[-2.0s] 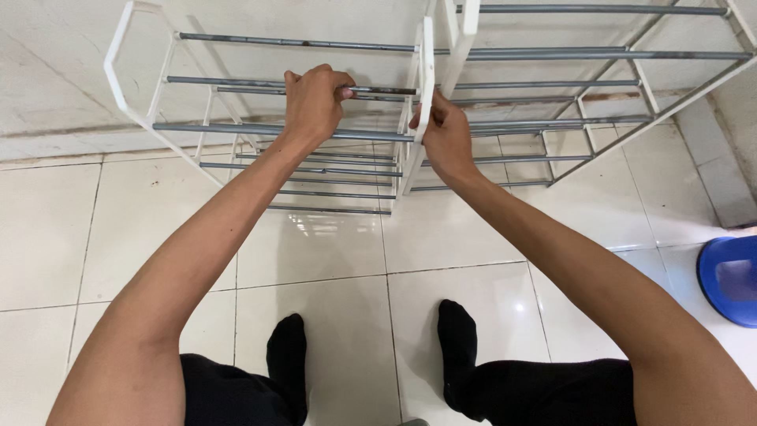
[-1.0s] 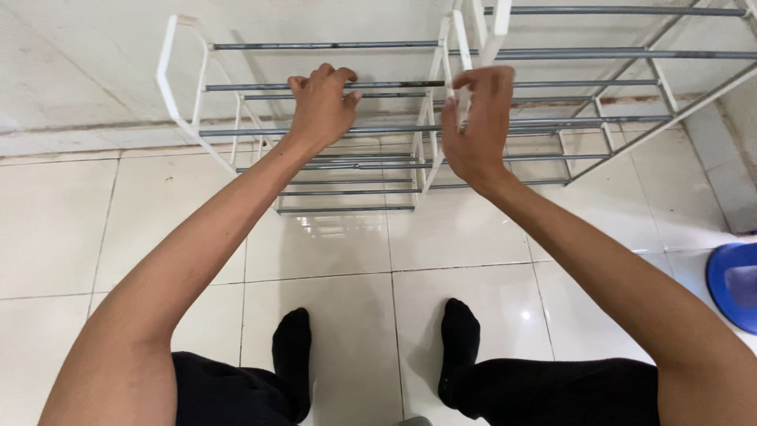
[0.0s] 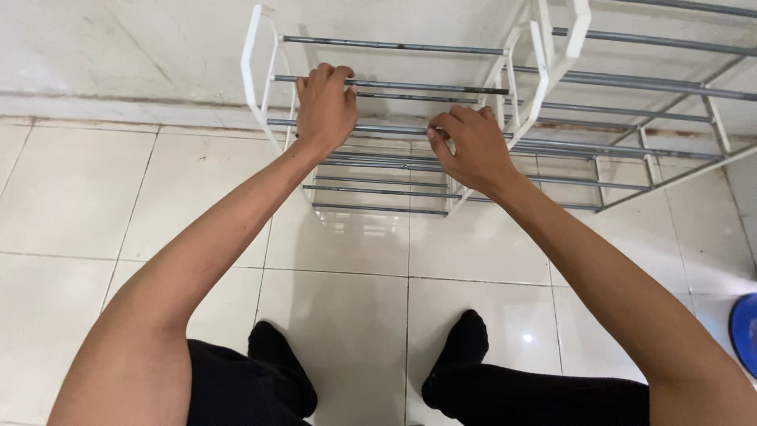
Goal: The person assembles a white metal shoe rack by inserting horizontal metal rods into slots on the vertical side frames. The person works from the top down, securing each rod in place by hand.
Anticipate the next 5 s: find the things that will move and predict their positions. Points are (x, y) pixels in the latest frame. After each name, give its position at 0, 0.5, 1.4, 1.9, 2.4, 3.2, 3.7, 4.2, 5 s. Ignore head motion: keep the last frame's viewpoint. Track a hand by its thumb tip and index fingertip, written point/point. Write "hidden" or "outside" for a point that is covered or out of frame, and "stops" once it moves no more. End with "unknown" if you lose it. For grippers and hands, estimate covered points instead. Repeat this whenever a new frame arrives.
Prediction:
small white shoe rack with grey rods: (390, 121) (377, 117) (370, 116) (372, 116) (369, 117) (365, 115) (387, 119) stops
left hand: (352, 90)/(352, 76) (283, 95)/(272, 60) (257, 112)/(257, 105) (251, 113)/(253, 103) (255, 114)/(252, 108) (219, 90)/(239, 91) (253, 71)/(268, 76) (256, 81)/(270, 87) (256, 82)/(274, 94)
right hand: (431, 133)/(434, 133) (347, 124)/(344, 102) (289, 127)/(286, 113) (281, 122)/(277, 120) (274, 124)/(277, 119) (270, 114)/(277, 117) (312, 84)/(316, 80) (317, 85)/(321, 91) (327, 86)/(329, 86)

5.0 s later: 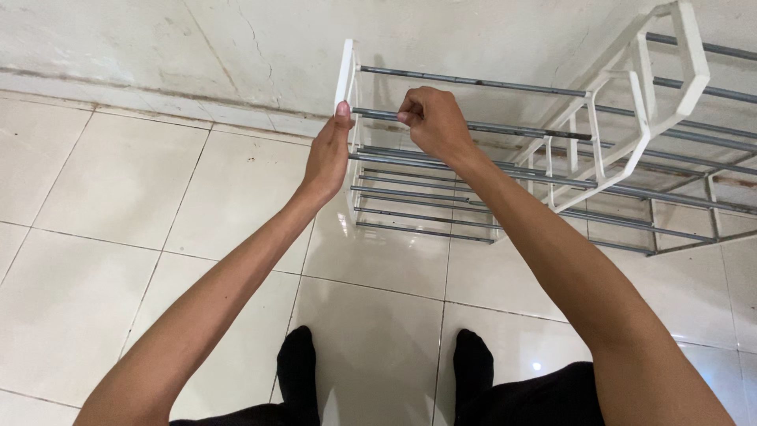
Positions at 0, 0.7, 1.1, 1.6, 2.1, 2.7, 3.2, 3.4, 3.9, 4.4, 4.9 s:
small white shoe rack with grey rods: (461, 160) (469, 158) (462, 159) (461, 167) (446, 174) (433, 173) (425, 178) (424, 180) (420, 185) stops
left hand: (341, 110)/(347, 118) (355, 107)/(342, 80) (395, 124)/(407, 107) (432, 138)/(443, 119) (477, 151)/(478, 147) (457, 147)/(461, 146) (488, 156)/(506, 151) (482, 165)/(497, 160) (519, 136)/(532, 121) (519, 126)/(526, 125) (518, 124)/(520, 129)
right hand: (402, 116)/(404, 117) (413, 112)/(416, 112) (455, 122)/(463, 128) (464, 133)/(461, 130) (527, 155)/(526, 144) (535, 143)/(523, 125) (609, 110)/(581, 109) (614, 117)/(581, 119) (553, 146)/(552, 143) (550, 145)/(543, 149) (546, 144)/(534, 152)

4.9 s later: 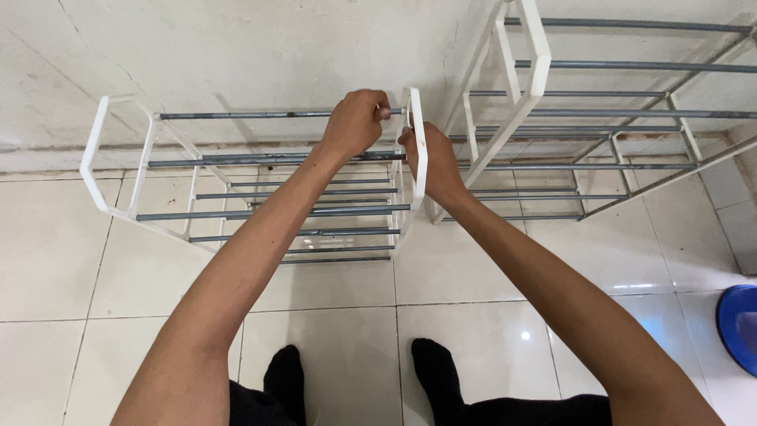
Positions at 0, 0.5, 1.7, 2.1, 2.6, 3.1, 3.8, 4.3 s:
small white shoe rack with grey rods: (289, 189) (283, 188) (285, 186) (286, 172) (279, 152) (277, 152) (272, 151) (275, 143)
left hand: (382, 112)/(385, 117) (381, 110)/(383, 116) (352, 150)/(355, 152) (354, 132)/(358, 139) (344, 109)/(347, 110) (364, 152)/(361, 140) (345, 158)/(355, 164) (352, 205)/(368, 189)
right hand: (407, 129)/(402, 138) (404, 126)/(403, 140) (407, 119)/(408, 98) (415, 103)/(409, 88) (405, 171)/(387, 160) (396, 174)/(394, 170) (390, 183)/(393, 186) (384, 183)/(390, 176)

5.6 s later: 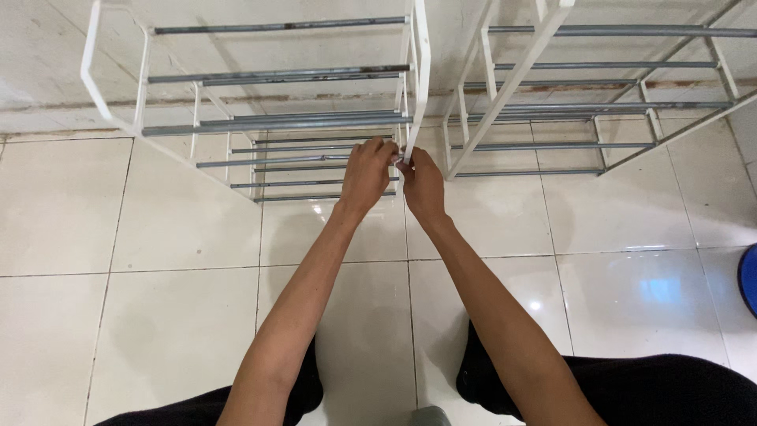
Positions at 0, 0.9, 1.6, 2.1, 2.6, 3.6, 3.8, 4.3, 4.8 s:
small white shoe rack with grey rods: (290, 112) (286, 113) (294, 107) (304, 102) (303, 94) (292, 92) stops
left hand: (387, 159)/(393, 155) (391, 172)/(391, 164) (362, 192)/(372, 181) (372, 188)/(382, 183) (382, 177)/(386, 173) (379, 175)/(382, 178) (383, 174)/(384, 177) (382, 173)/(386, 172) (377, 171)/(380, 183)
right hand: (401, 162)/(402, 153) (398, 163)/(404, 161) (401, 162)/(408, 168) (411, 153)/(417, 140) (415, 177)/(416, 163) (411, 173)/(413, 177) (412, 172)/(417, 176) (412, 173)/(411, 169) (407, 173)/(409, 172)

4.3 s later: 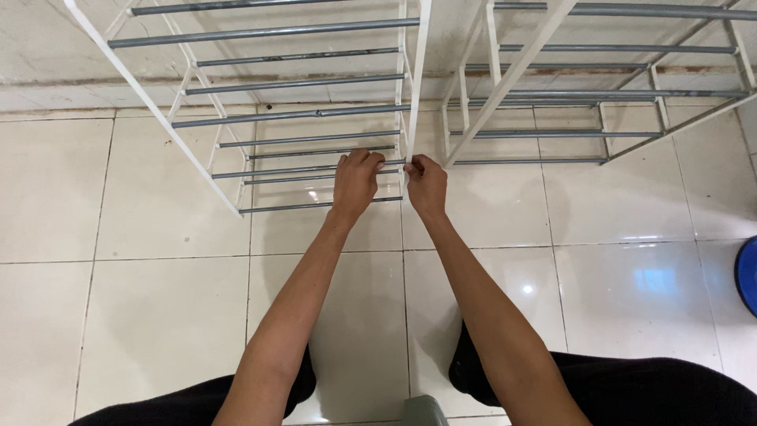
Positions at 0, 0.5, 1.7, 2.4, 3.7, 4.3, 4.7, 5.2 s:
small white shoe rack with grey rods: (284, 78) (282, 78) (282, 78) (282, 84) (283, 96) (270, 103) (260, 115) (258, 110)
left hand: (378, 164)/(382, 163) (372, 162)/(375, 174) (372, 160)/(369, 163) (377, 158)/(373, 165) (373, 170)/(380, 157) (370, 178)/(375, 170) (355, 155)/(365, 136) (359, 126)/(364, 118)
right hand: (408, 164)/(408, 160) (403, 164)/(406, 163) (400, 163)/(402, 160) (402, 163)/(405, 161) (397, 166)/(401, 169) (401, 179)/(408, 146) (400, 159)/(422, 110) (406, 140)/(421, 77)

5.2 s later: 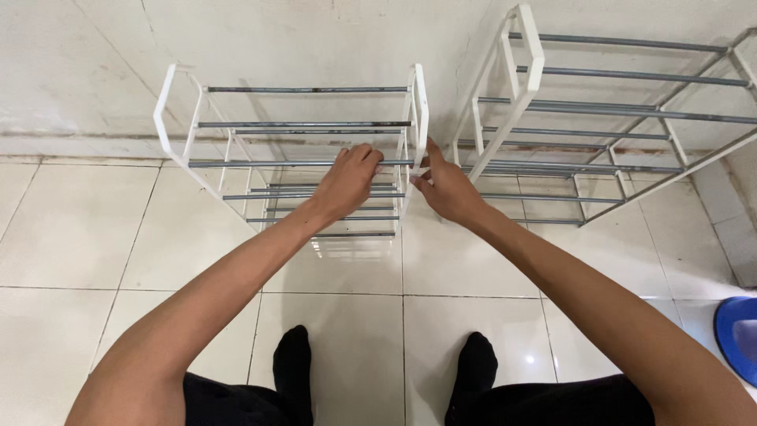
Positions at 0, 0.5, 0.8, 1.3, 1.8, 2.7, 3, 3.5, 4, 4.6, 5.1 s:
small white shoe rack with grey rods: (310, 151) (317, 150) (315, 149) (320, 150) (316, 148) (317, 144) (314, 136) stops
large white shoe rack with grey rods: (597, 124) (597, 124) (597, 124) (597, 124) (597, 124) (597, 124) (597, 124) (597, 124) (597, 124) (597, 126) (570, 138)
left hand: (379, 166)/(383, 162) (385, 164)/(390, 168) (391, 158)/(386, 169) (394, 128)/(395, 128) (393, 118)/(396, 125) (364, 162)/(365, 143) (342, 144)/(358, 138) (379, 136)/(374, 128) (454, 158)/(459, 151) (488, 145)/(488, 143) (454, 152)/(446, 155)
right hand: (412, 179)/(425, 137) (424, 172)/(421, 168) (424, 170)/(416, 160) (420, 137)/(414, 130) (417, 126)/(409, 127) (422, 118)/(414, 125) (418, 117)/(409, 116) (424, 130)/(419, 118) (505, 173)/(501, 168) (509, 165)/(505, 157) (470, 172)/(473, 166)

